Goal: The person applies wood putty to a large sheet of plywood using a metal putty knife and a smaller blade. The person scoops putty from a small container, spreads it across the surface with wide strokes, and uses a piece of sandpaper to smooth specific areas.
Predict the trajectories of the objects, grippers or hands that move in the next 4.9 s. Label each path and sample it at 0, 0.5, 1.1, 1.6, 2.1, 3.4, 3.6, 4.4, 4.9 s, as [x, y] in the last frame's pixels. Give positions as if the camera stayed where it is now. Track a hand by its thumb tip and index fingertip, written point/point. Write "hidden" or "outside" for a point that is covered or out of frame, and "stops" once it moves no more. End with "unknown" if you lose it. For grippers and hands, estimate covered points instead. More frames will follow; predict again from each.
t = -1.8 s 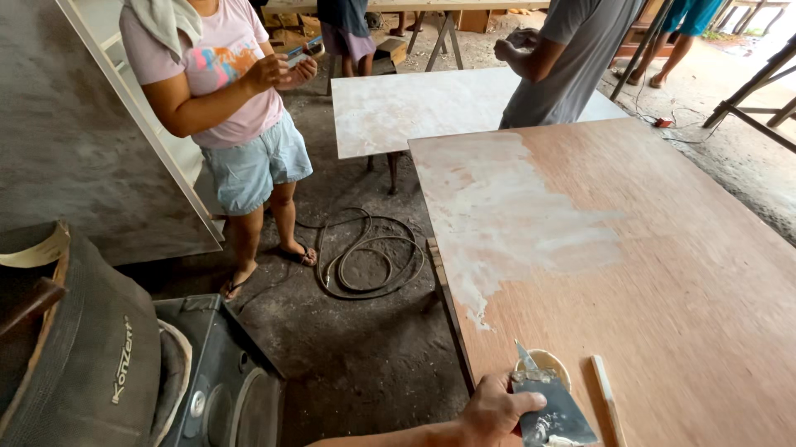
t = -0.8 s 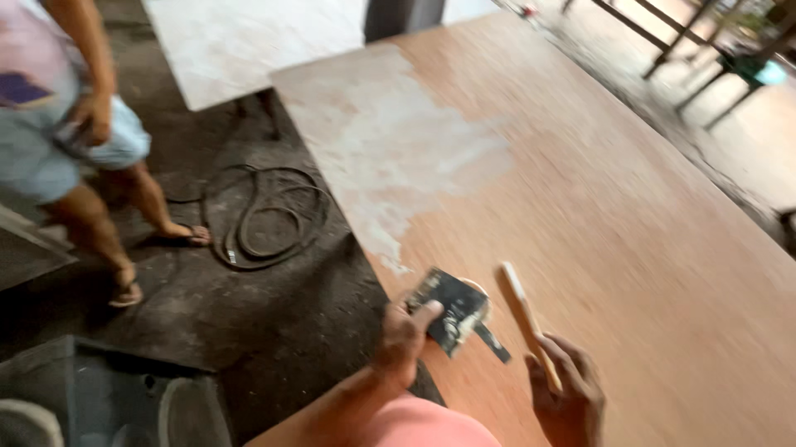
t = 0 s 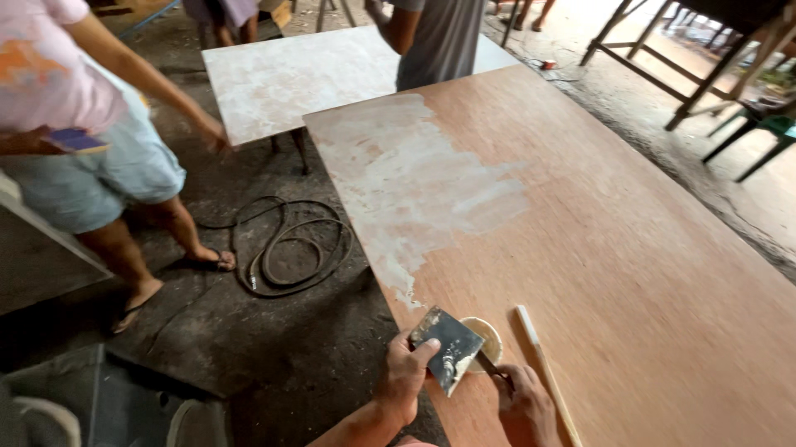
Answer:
square metal putty scraper: [446, 349] [449, 348] [448, 336] [438, 343] [434, 335] [444, 341] [443, 345] [442, 349] [450, 340]
narrow pointed knife blade: [489, 365] [502, 352] [502, 334] [489, 365] [473, 386] [463, 380] [467, 369] [502, 376] [514, 379]
left hand: [436, 341]/[439, 337] [437, 343]/[438, 334] [439, 334]/[437, 328] [428, 336]/[432, 334] [423, 329]/[433, 329] [432, 332]/[443, 334] [432, 335]/[445, 336] [432, 338]/[442, 341] [441, 330]/[439, 311]
right hand: [498, 375]/[507, 365] [468, 324]/[472, 315] [453, 316]/[453, 308] [510, 387]/[508, 375] [501, 419]/[495, 400] [488, 406]/[480, 388] [485, 403]/[477, 382] [519, 398]/[516, 394] [521, 405]/[531, 381]

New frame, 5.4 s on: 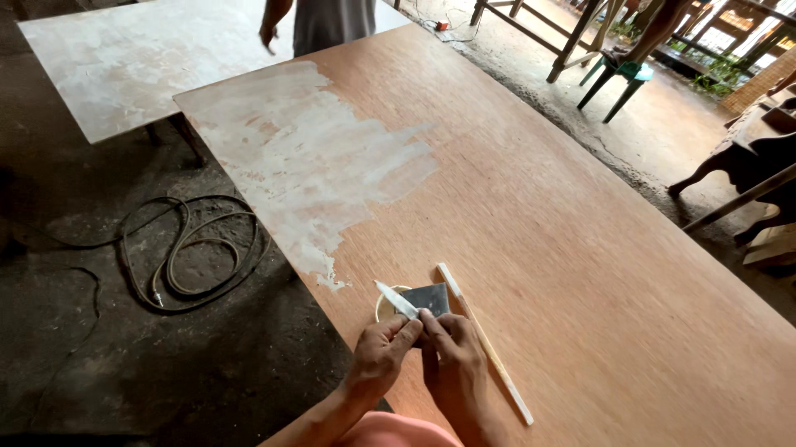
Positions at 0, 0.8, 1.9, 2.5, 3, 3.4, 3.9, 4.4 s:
square metal putty scraper: [425, 304] [438, 317] [405, 324] [422, 302] [405, 305] [423, 292] [411, 301] [466, 283]
narrow pointed knife blade: [404, 305] [376, 318] [385, 327] [382, 323] [384, 325] [382, 324] [382, 325] [376, 323]
left hand: [411, 319]/[427, 326] [382, 308]/[390, 325] [380, 339]/[386, 352] [381, 334]/[381, 347] [374, 339]/[368, 338] [371, 338]/[365, 329] stops
right hand: [423, 337]/[424, 311] [458, 321]/[459, 320] [408, 325]/[407, 321] [427, 315]/[432, 313] [418, 316]/[419, 315] [421, 310]/[423, 308] [424, 312]/[430, 305] [458, 299]/[463, 297]

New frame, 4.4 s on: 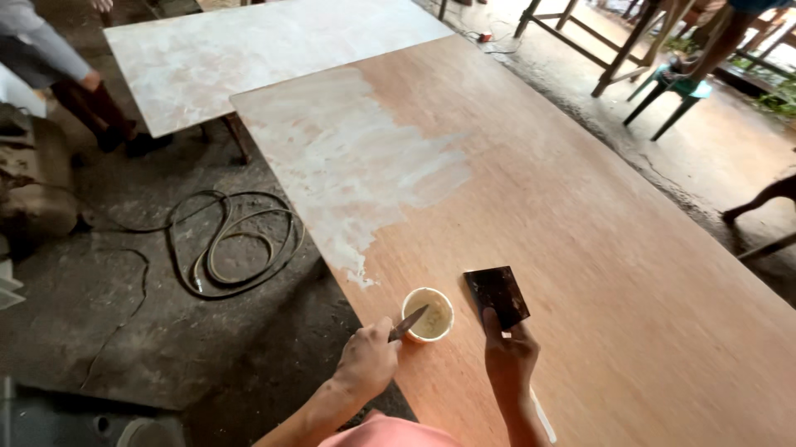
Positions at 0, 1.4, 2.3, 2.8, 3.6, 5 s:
square metal putty scraper: [498, 297] [474, 369] [541, 285] [490, 239] [398, 294] [319, 176]
narrow pointed knife blade: [403, 327] [294, 307] [300, 263] [302, 266] [354, 206] [441, 253]
small yellow putty cup: [427, 315] [288, 316] [303, 268] [313, 270] [346, 204] [346, 195]
left hand: [400, 341]/[392, 333] [303, 351]/[269, 299] [317, 302]/[279, 262] [329, 300]/[283, 263] [350, 237]/[333, 195] [307, 173]/[313, 183]
right hand: [487, 312]/[492, 311] [471, 378]/[472, 375] [499, 294]/[496, 285] [457, 259]/[453, 265] [413, 292]/[415, 286] [439, 261]/[433, 260]

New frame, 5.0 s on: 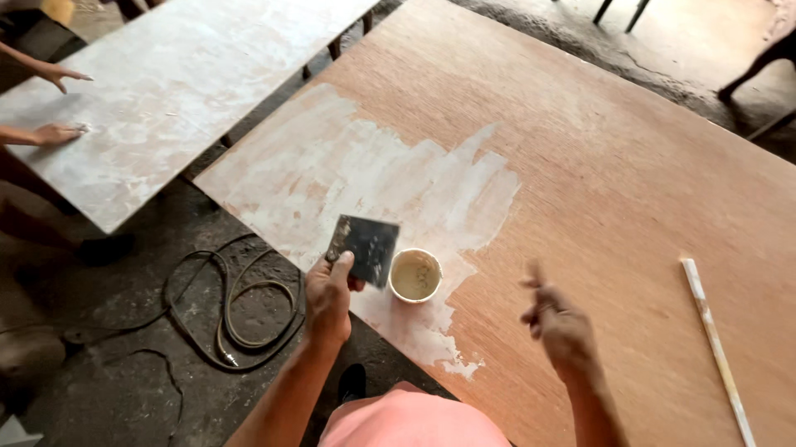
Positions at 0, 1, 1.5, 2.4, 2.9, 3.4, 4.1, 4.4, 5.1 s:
square metal putty scraper: [364, 250] [437, 220] [439, 224] [439, 225] [401, 222] [402, 236] [395, 234] [373, 217] [366, 249]
narrow pointed knife blade: [537, 283] [453, 286] [444, 285] [442, 299] [446, 281] [441, 253] [437, 255] [413, 258] [430, 167]
small yellow putty cup: [414, 276] [414, 276] [414, 276] [414, 276] [414, 276] [414, 276] [414, 276] [414, 276] [434, 187]
left hand: [350, 254]/[361, 260] [418, 216]/[431, 233] [422, 220]/[435, 236] [422, 222]/[432, 238] [383, 217]/[397, 221] [380, 240]/[389, 243] [372, 236]/[381, 236] [350, 222]/[357, 227] [338, 243]/[350, 247]
right hand: [542, 296]/[527, 291] [454, 295]/[443, 275] [461, 299]/[457, 282] [453, 307]/[459, 306] [466, 294]/[469, 288] [460, 274]/[456, 262] [465, 286]/[458, 266] [428, 279]/[427, 257] [422, 208]/[440, 157]

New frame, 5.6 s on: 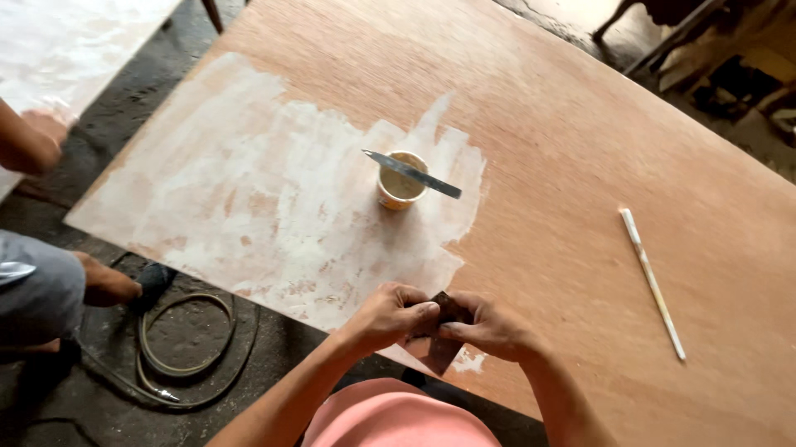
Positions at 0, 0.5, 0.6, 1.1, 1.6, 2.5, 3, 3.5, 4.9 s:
square metal putty scraper: [438, 335] [519, 251] [534, 201] [477, 277] [478, 253] [465, 220] [483, 246] [507, 235] [486, 245]
left hand: [433, 305]/[428, 322] [396, 231]/[381, 223] [384, 220]/[365, 206] [387, 216]/[371, 209] [387, 213]/[370, 208] [386, 217]/[369, 205] [385, 216]/[370, 207] [394, 234]/[370, 210] [403, 234]/[374, 212]
right hand: [441, 330]/[431, 312] [518, 252]/[507, 238] [533, 205]/[522, 197] [482, 271]/[471, 260] [499, 244]/[484, 240] [472, 220]/[461, 211] [485, 256]/[481, 252] [514, 239]/[504, 242] [484, 254]/[478, 252]

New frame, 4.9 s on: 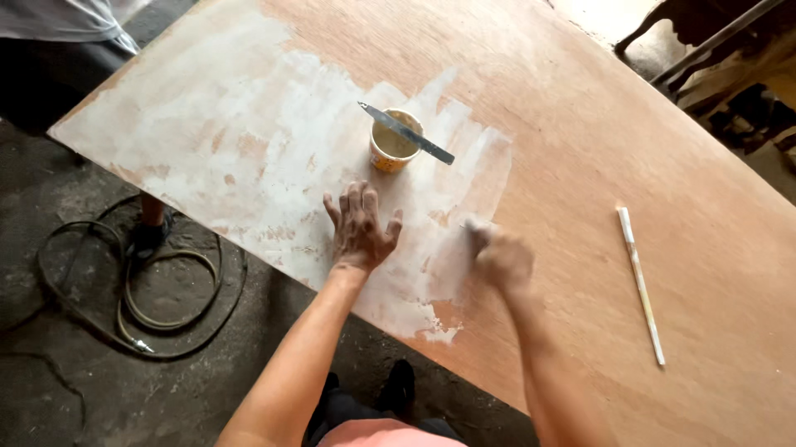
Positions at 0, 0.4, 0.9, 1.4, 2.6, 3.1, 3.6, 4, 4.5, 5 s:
square metal putty scraper: [478, 236] [445, 230] [425, 253] [454, 310] [460, 368] [462, 358] [486, 358] [499, 384] [503, 381] [494, 338]
right hand: [474, 244]/[468, 242] [444, 246]/[437, 228] [442, 262]/[428, 253] [458, 339]/[451, 311] [456, 383]/[445, 360] [472, 376]/[449, 352] [495, 366]/[474, 351] [515, 402]/[490, 376] [517, 386]/[490, 366] [483, 352]/[484, 333]

